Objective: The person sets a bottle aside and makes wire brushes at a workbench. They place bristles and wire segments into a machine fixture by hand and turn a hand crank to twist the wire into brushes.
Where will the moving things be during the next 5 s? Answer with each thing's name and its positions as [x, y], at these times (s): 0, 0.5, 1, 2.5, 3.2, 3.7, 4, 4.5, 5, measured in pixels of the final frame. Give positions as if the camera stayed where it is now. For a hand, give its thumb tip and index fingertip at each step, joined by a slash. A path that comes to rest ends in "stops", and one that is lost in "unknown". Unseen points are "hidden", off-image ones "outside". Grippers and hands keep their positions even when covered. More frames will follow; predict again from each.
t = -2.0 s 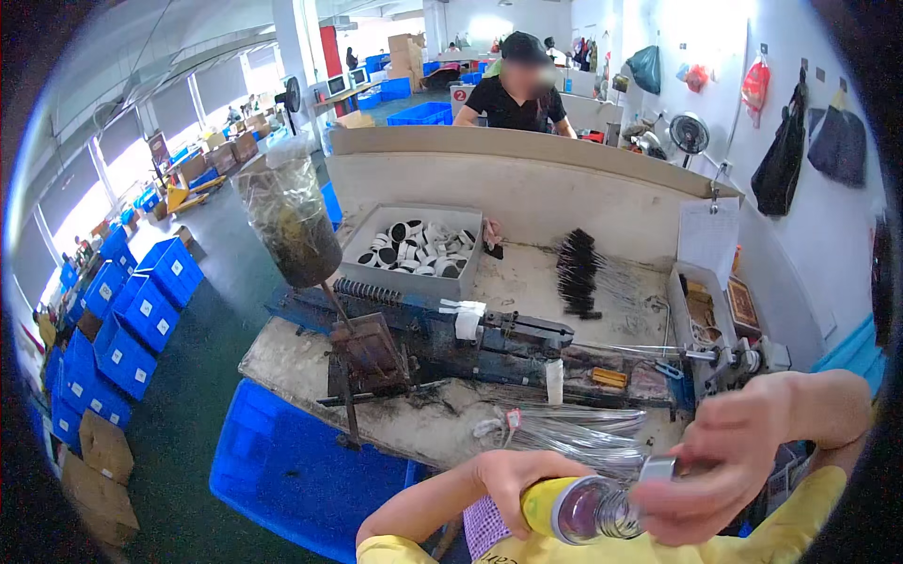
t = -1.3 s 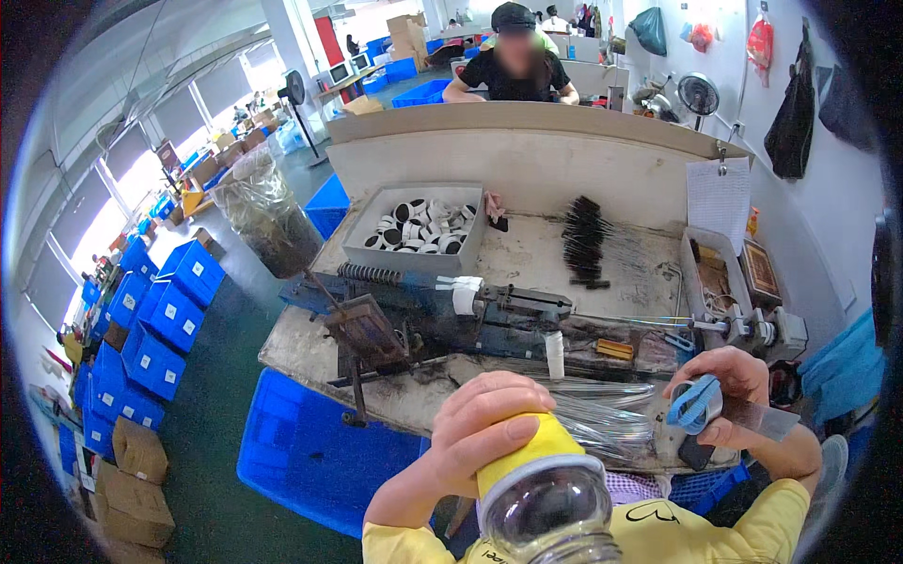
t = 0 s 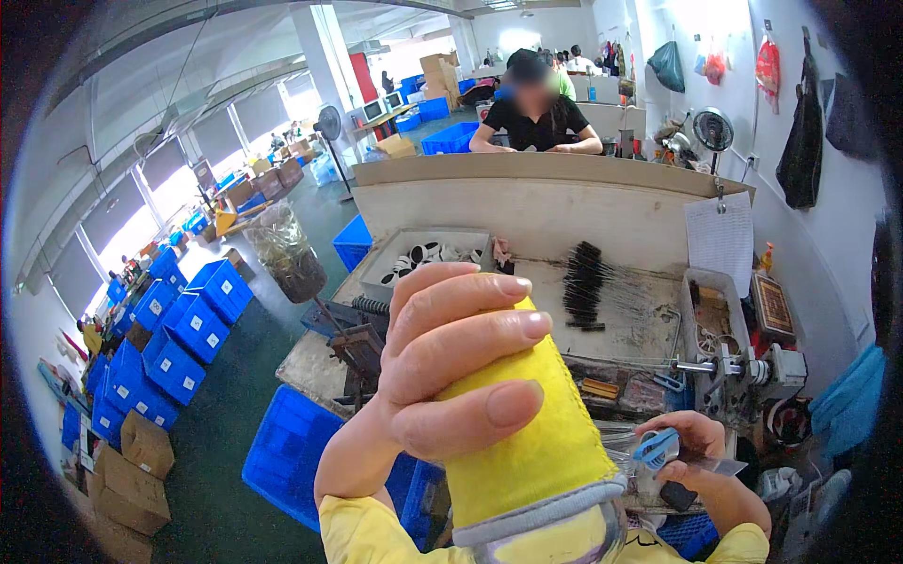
bottle with yellow sleeve: [528, 448] [560, 435] [585, 422] [621, 436] [607, 433] [593, 443] [586, 401] [600, 445] [606, 423]
bottle cap with blue loop: [656, 450] [664, 449] [670, 445] [675, 407] [641, 400] [632, 412] [602, 372] [623, 410] [647, 391]
flat metal blade: [717, 465] [722, 467] [726, 464] [717, 467] [675, 461] [649, 452] [636, 376] [643, 478] [672, 456]
left hand: [553, 393]/[528, 393] [581, 383]/[572, 375] [605, 365]/[595, 351] [624, 465]/[635, 403] [611, 452]/[619, 396] [589, 471]/[603, 414] [583, 421]/[585, 371] [593, 476]/[620, 418] [599, 449]/[597, 394]
right hand: [663, 478]/[658, 423] [670, 475]/[663, 423] [671, 472]/[670, 417] [684, 449]/[679, 392] [677, 426]/[648, 395] [624, 459]/[636, 412] [606, 400]/[641, 390] [634, 456]/[622, 402] [637, 425]/[654, 385]

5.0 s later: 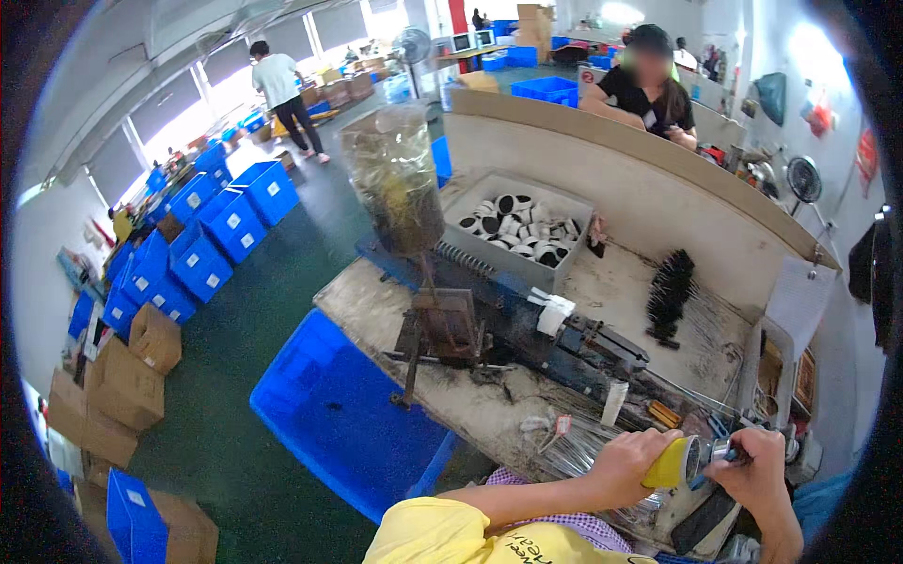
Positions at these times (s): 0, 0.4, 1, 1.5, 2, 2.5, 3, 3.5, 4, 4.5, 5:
bottle with yellow sleeve: [677, 462] [680, 468] [685, 471] [696, 463] [723, 465] [814, 361] [783, 363] stops
bottle cap with blue loop: [734, 451] [734, 460] [740, 462] [753, 455] [769, 449] [834, 356] [799, 350] stops
flat metal blade: [724, 517] [737, 505] hidden hidden hidden hidden [796, 337] [815, 328] [795, 342] [769, 357] [736, 374]
small orange bristle tray: [663, 415] [663, 415] [663, 415] [663, 415] [663, 415] [663, 415] [663, 415] [663, 415] [663, 415] [663, 414] [722, 386]
left hand: [654, 482]/[676, 429] [661, 488]/[683, 435] [663, 490]/[686, 433] [677, 483]/[696, 428] [705, 488]/[729, 430] [648, 459]/[661, 430] [555, 456]/[562, 444] [453, 428]/[441, 410] [482, 367]/[485, 379] [482, 367]/[485, 375] [678, 397]/[679, 407]
right hand: [704, 476]/[730, 440] [722, 490]/[731, 446] [745, 463]/[733, 435] [738, 465]/[743, 427] [755, 457]/[761, 424] [823, 355]/[834, 355] [789, 345]/[797, 354] [809, 333]/[823, 331] [674, 429]/[673, 411] [678, 419]/[680, 415] [732, 393]/[738, 385]

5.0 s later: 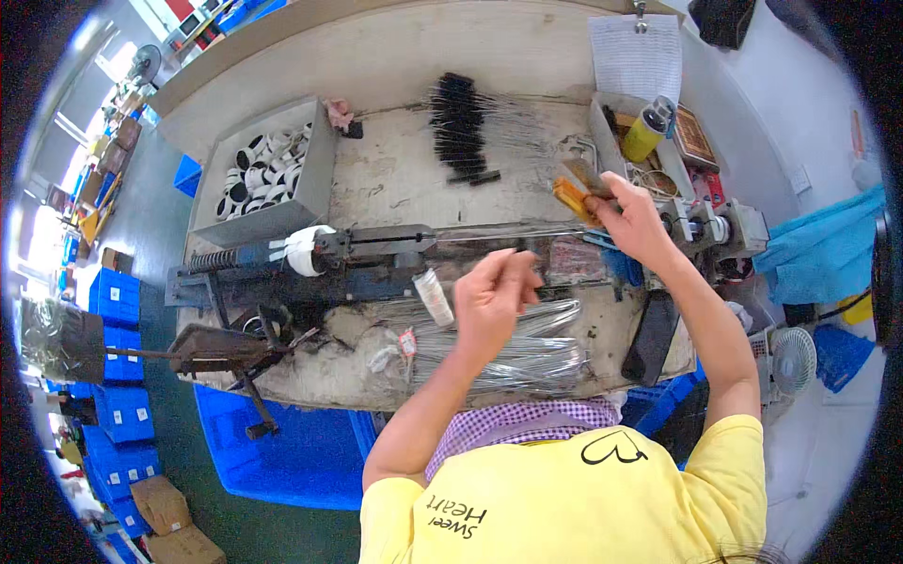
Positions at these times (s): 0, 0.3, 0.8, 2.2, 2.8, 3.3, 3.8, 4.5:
flat metal blade: [586, 176] [577, 174] [479, 212] hidden hidden hidden hidden [527, 267]
small orange bristle tray: [573, 200] [569, 201] [482, 239] stops
tuft of black bristles: [521, 245] [496, 229] [460, 244] [461, 240] [464, 238] [470, 239] stops
left hand: [509, 251]/[522, 259] [497, 236]/[510, 244] [461, 242]/[478, 256] [489, 269]/[466, 228] [489, 272]/[465, 230] [490, 275]/[464, 229] stops
right hand: [593, 200]/[596, 188] [575, 205]/[573, 196] [501, 232]/[508, 220] [533, 244]/[530, 239] [526, 243]/[519, 239] [529, 242]/[523, 240] [527, 243]/[522, 240] [548, 249]/[533, 230]

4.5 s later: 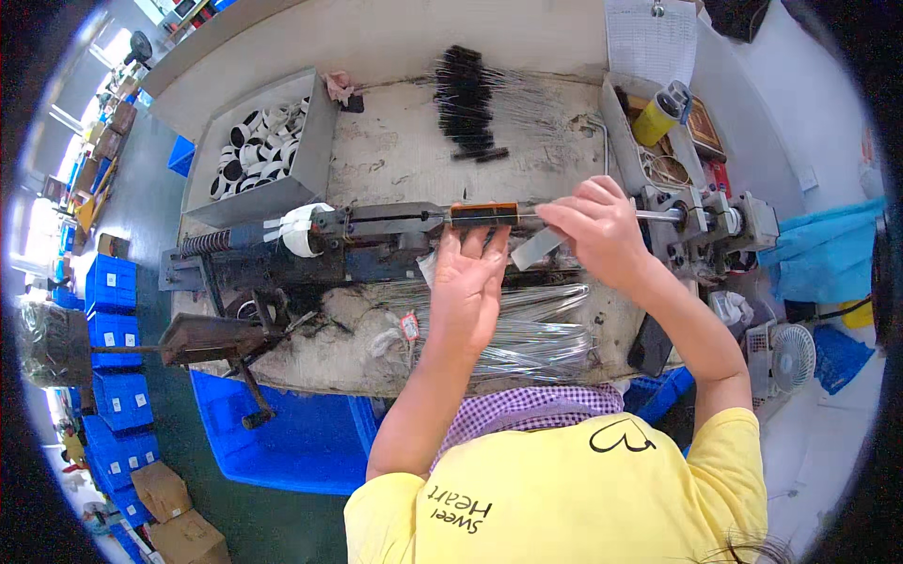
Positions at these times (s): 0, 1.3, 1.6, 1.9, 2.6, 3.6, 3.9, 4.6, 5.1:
flat metal blade: [538, 247] [578, 333] [570, 311] [582, 286] [593, 327] [564, 352] [582, 342] [654, 256] [708, 172]
small orange bristle tray: [484, 214] [506, 239] stops
bundle of silver wires: [511, 331] [513, 328] [513, 320] [512, 306] [513, 344] [501, 340] [508, 342] stops
black metal hand crank: [258, 402] [258, 402] [258, 402] [258, 402] [258, 402] [258, 402] [258, 402] [220, 410] [261, 400]
wire brush stem: hidden hidden hidden hidden hidden hidden hidden [598, 337] [613, 174]
left hand: [501, 259]/[467, 206] [510, 372]/[520, 316] [502, 355]/[504, 294] [503, 336]/[488, 273] [516, 386]/[512, 316] [500, 379]/[475, 327] [303, 390]/[250, 422] [213, 408]/[207, 412] [385, 337]/[339, 306]
right hand: [560, 229]/[546, 208] [579, 363]/[587, 339] [583, 337]/[584, 314] [585, 302]/[581, 274] [583, 341]/[584, 308] [565, 361]/[570, 338] [582, 352]/[585, 338] [627, 327]/[625, 322] [696, 198]/[698, 187]

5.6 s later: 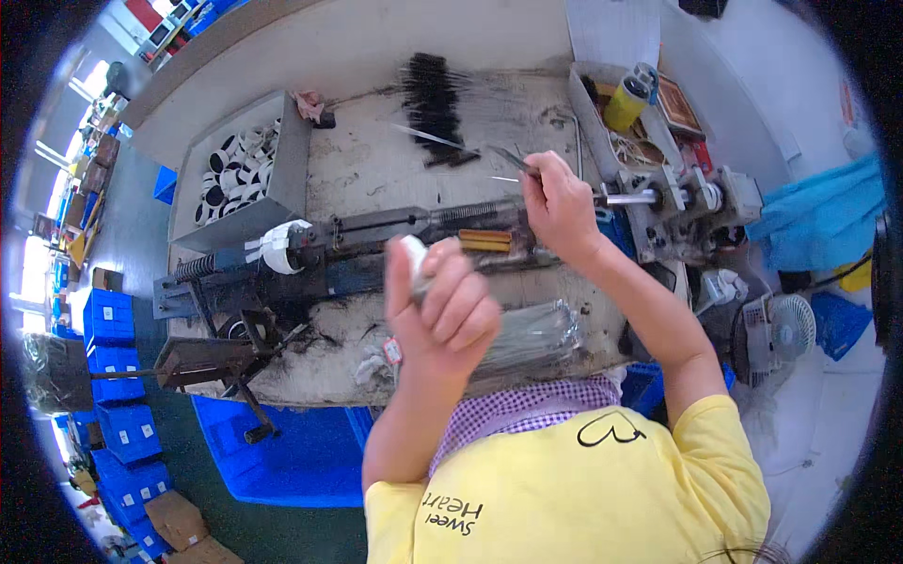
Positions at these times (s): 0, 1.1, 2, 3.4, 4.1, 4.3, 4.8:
flat metal blade: [511, 159] [487, 208] [478, 304] [511, 156] [484, 140] [544, 121] hidden
small orange bristle tray: [485, 240] [485, 240] [485, 240] [513, 183] [463, 215] stops
white taped clamp handle: [413, 261] [396, 276] stops
wire brush stem: [466, 148] [473, 211] [507, 207] [507, 207] [507, 207] [507, 207] [497, 213]
left hand: [375, 247]/[419, 264] [461, 241]/[481, 240] [377, 306]/[373, 309] [465, 214]/[480, 224] [460, 231]/[470, 216] [479, 248]/[464, 211] [476, 248]/[452, 208]
right hand: [525, 178]/[528, 165] [486, 215]/[481, 205] [497, 274]/[474, 260] [533, 168]/[539, 162] [507, 164]/[510, 171] [557, 157]/[557, 161] [501, 231]/[497, 222]

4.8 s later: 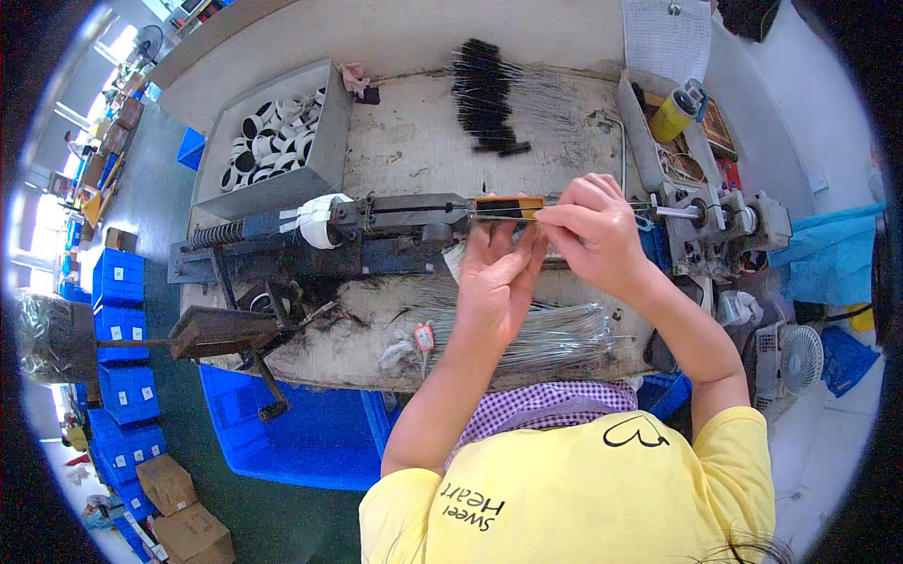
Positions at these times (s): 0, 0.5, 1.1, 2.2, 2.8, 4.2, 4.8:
flat metal blade: hidden hidden hidden [558, 241] [634, 322] [544, 115] [563, 212]
small orange bristle tray: [509, 209] [507, 208] [509, 208] [512, 208] [554, 230] stops
wire brush stem: hidden hidden hidden hidden hidden [507, 98] [536, 215]
left hand: [524, 244]/[503, 200] [523, 244]/[498, 199] [525, 243]/[499, 198] [520, 250]/[494, 193] [488, 320]/[462, 284] [546, 281]/[547, 214] [507, 204]/[531, 202]
right hand: [551, 229]/[550, 220] [574, 219]/[568, 213] [564, 221]/[553, 212] [583, 224]/[574, 205] [637, 337]/[642, 330] [562, 122]/[566, 112] [598, 215]/[591, 207]

